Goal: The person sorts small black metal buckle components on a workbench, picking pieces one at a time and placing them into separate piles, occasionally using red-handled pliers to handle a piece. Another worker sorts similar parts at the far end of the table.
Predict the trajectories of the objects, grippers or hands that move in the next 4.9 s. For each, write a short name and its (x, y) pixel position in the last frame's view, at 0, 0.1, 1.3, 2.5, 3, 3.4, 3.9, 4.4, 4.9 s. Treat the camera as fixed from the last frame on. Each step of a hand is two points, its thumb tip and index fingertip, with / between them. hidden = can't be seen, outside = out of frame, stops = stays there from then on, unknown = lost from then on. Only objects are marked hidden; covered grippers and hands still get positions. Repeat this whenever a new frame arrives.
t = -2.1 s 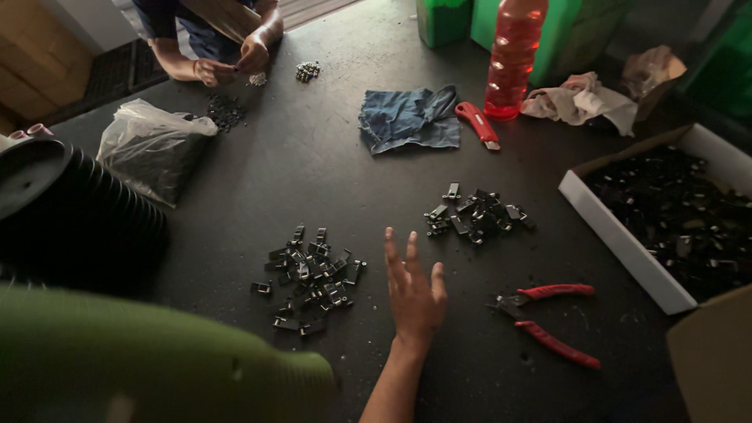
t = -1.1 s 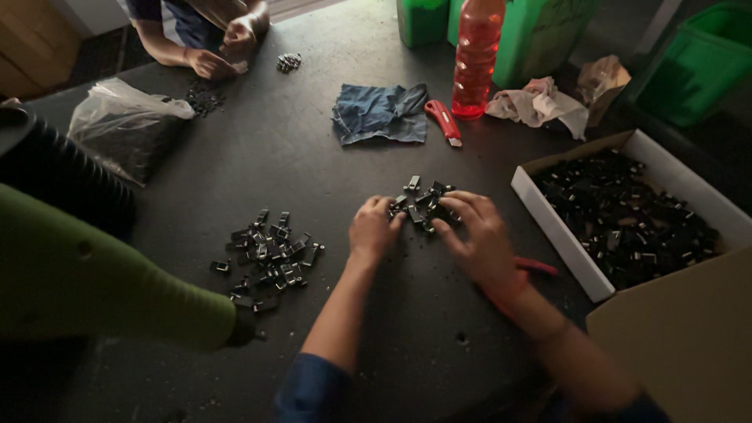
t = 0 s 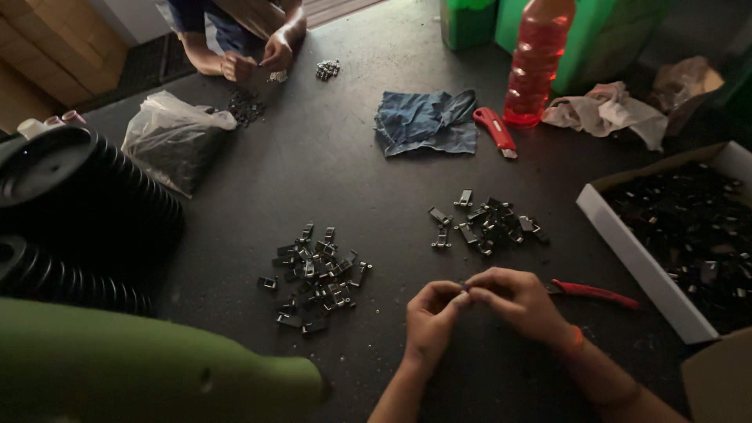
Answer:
red-handled pliers: (582, 293) (582, 293) (582, 293) (560, 300) (586, 286) (517, 316) (514, 343) (519, 346) (518, 349)
small black metal buckle: (464, 288) (466, 292) (461, 288) hidden (447, 314) (463, 295) (474, 306) (478, 309) (480, 311)
left hand: (463, 296)/(461, 288) (458, 293)/(458, 289) (454, 286)/(460, 286) (470, 304)/(474, 292) (468, 305)/(472, 301) (456, 300)/(462, 294) (468, 311)/(475, 309) (469, 313)/(476, 309) (473, 317)/(479, 316)
right hand: (474, 295)/(468, 285) (472, 308)/(464, 283) (468, 308)/(463, 307) (538, 325)/(550, 301) (643, 303)/(591, 269) (503, 322)/(507, 283) (501, 352)/(496, 307) (499, 354)/(500, 304) (502, 360)/(499, 309)

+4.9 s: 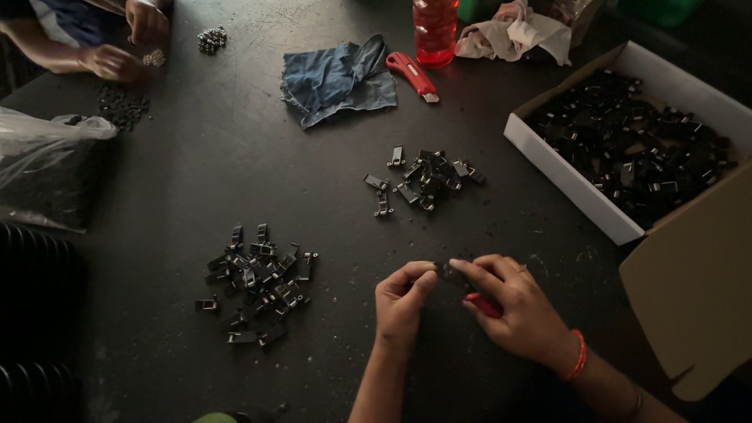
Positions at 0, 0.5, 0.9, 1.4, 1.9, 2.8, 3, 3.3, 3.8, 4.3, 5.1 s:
red-handled pliers: (478, 297) (475, 292) (506, 241) (506, 233) stops
small black metal buckle: (436, 269) (431, 268) (433, 269) (381, 279) (382, 270) (407, 258) (411, 261) (411, 258) (189, 278) stops
small black metal buckle: (383, 204) (383, 204) (383, 204) (383, 204) (383, 204) (383, 204) (383, 204) (383, 204) (383, 204) (386, 245) (431, 277)
left hand: (431, 275)/(437, 271) (430, 272)/(437, 267) (424, 266)/(434, 261) (368, 258)/(372, 238) (388, 259)/(386, 252) (403, 263)/(399, 250) (407, 266)/(401, 253) (407, 263)/(403, 249) (375, 252)/(321, 236) (394, 255)/(364, 229) (378, 258)/(378, 243)
right hand: (467, 307)/(454, 260) (475, 296)/(454, 260) (462, 270)/(456, 242) (416, 245)/(413, 240) (417, 270)/(409, 263) (426, 249)/(418, 246) (428, 253)/(420, 251) (426, 249)/(418, 247) (422, 223)/(413, 211) (402, 248)/(393, 240) (441, 283)/(440, 279)

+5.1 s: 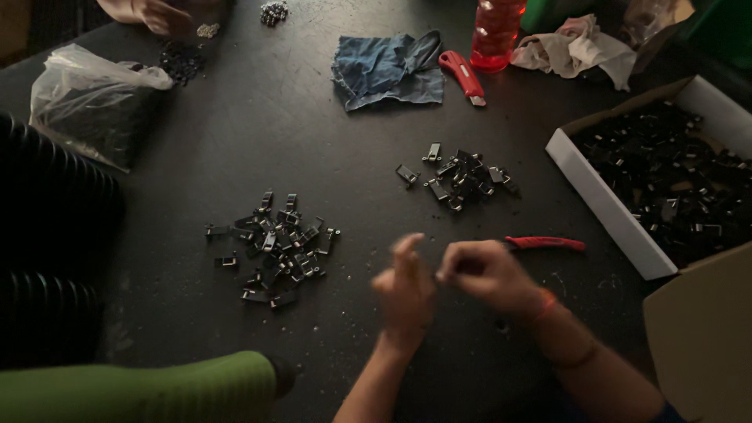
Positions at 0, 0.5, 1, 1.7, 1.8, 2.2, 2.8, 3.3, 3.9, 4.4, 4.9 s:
red-handled pliers: (532, 246) (532, 246) (515, 267) (489, 284) (494, 290) (501, 285) (496, 294) (530, 251) stops
small black metal buckle: (447, 274) (449, 260) (418, 278) (450, 266) (453, 270) (427, 283) (453, 274) (459, 268) (411, 272) (422, 259) (447, 264)
left hand: (398, 246)/(400, 231) (447, 268)/(445, 251) (436, 263)/(438, 254) (444, 273)/(449, 269) (448, 275)/(452, 271) (449, 274)/(454, 272) (455, 278)/(458, 272) (448, 272)/(457, 272) (397, 247)/(413, 228) (418, 254)/(417, 240) (435, 265)/(440, 251)
right hand: (454, 283)/(454, 279) (462, 263)/(455, 255) (514, 301)/(510, 240) (490, 298)/(473, 262) (492, 301)/(476, 270) (484, 301)/(479, 260) (499, 304)/(484, 274) (469, 278)/(463, 257) (433, 277)/(429, 269) (452, 258)/(446, 250) (455, 257)/(447, 249)

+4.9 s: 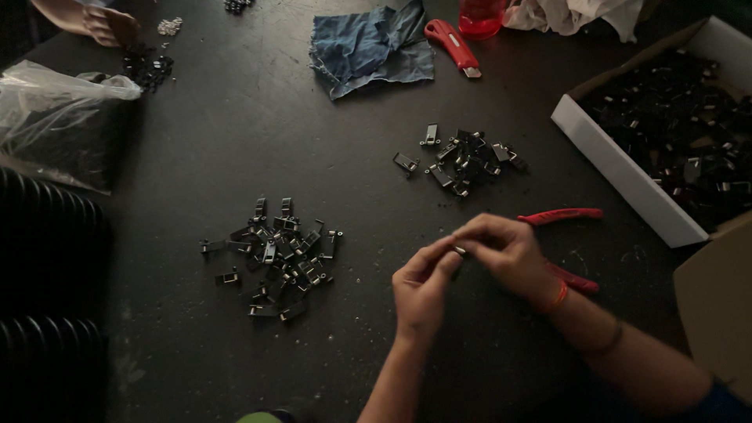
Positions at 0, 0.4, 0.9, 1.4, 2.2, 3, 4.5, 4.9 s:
small black metal buckle: (458, 253) (445, 251) (443, 250) (442, 253) (254, 204) stops
small black metal buckle: (405, 162) (405, 162) (405, 162) (405, 162) (405, 162) (405, 162) (441, 257) (458, 247)
left hand: (446, 255)/(449, 240) (436, 250)/(437, 235) (438, 254)/(438, 240) (436, 254)/(435, 239) (356, 241)/(314, 239) (400, 240)/(370, 213) (431, 249)/(439, 247) (383, 252)/(396, 244)
right hand: (465, 243)/(457, 236) (462, 250)/(456, 245) (463, 249)/(456, 243) (465, 251)/(462, 249) (462, 230)/(459, 216) (454, 242)/(454, 232) (447, 266)/(442, 261) (466, 248)/(456, 254)

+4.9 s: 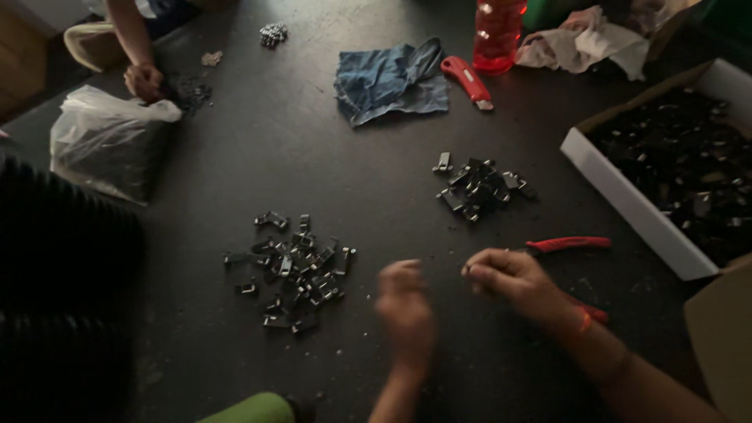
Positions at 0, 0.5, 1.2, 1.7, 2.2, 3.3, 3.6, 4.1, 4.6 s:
red-handled pliers: (557, 261) (557, 261) (537, 278) (519, 301) (518, 303) (511, 305) (527, 298) (521, 304) (513, 305)
small black metal buckle: (468, 270) (463, 276) (437, 293) (472, 286) (473, 289) (470, 284) (465, 281) (447, 300) (439, 296)
left hand: (394, 271)/(407, 264) (458, 281)/(460, 266) (458, 279)/(460, 272) (465, 289)/(472, 285) (469, 292)/(473, 288) (466, 287)/(470, 283) (460, 284)/(465, 277) (469, 296)/(474, 294) (459, 284)/(461, 276)
right hand: (476, 272)/(466, 277) (476, 285)/(457, 277) (535, 286)/(522, 247) (508, 313)/(497, 268) (504, 316)/(494, 275) (511, 310)/(495, 277) (508, 304)/(501, 266) (507, 321)/(493, 277) (499, 313)/(488, 269)

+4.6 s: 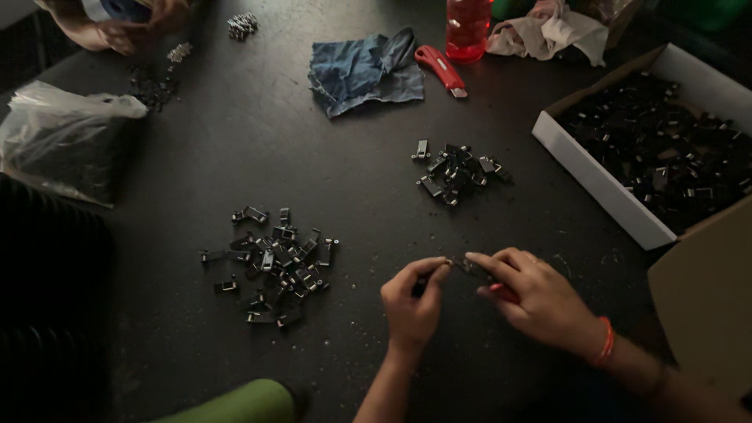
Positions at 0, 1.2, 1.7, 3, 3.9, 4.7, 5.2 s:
red-handled pliers: (495, 283) (524, 250) (525, 240) stops
small black metal buckle: (423, 281) (423, 276) (414, 266) (399, 283) (406, 254) (422, 250) (423, 249)
left hand: (442, 268)/(444, 260) (437, 265)/(442, 257) (408, 258)/(419, 254) (382, 255)/(386, 231) (401, 255)/(397, 239) (417, 256)/(411, 243) (417, 255)/(412, 243)
right hand: (481, 294)/(469, 252) (489, 272)/(491, 232) (423, 260)/(415, 250) (416, 282)/(408, 278) (433, 245)/(424, 241) (437, 250)/(430, 247) (437, 247)/(432, 237)

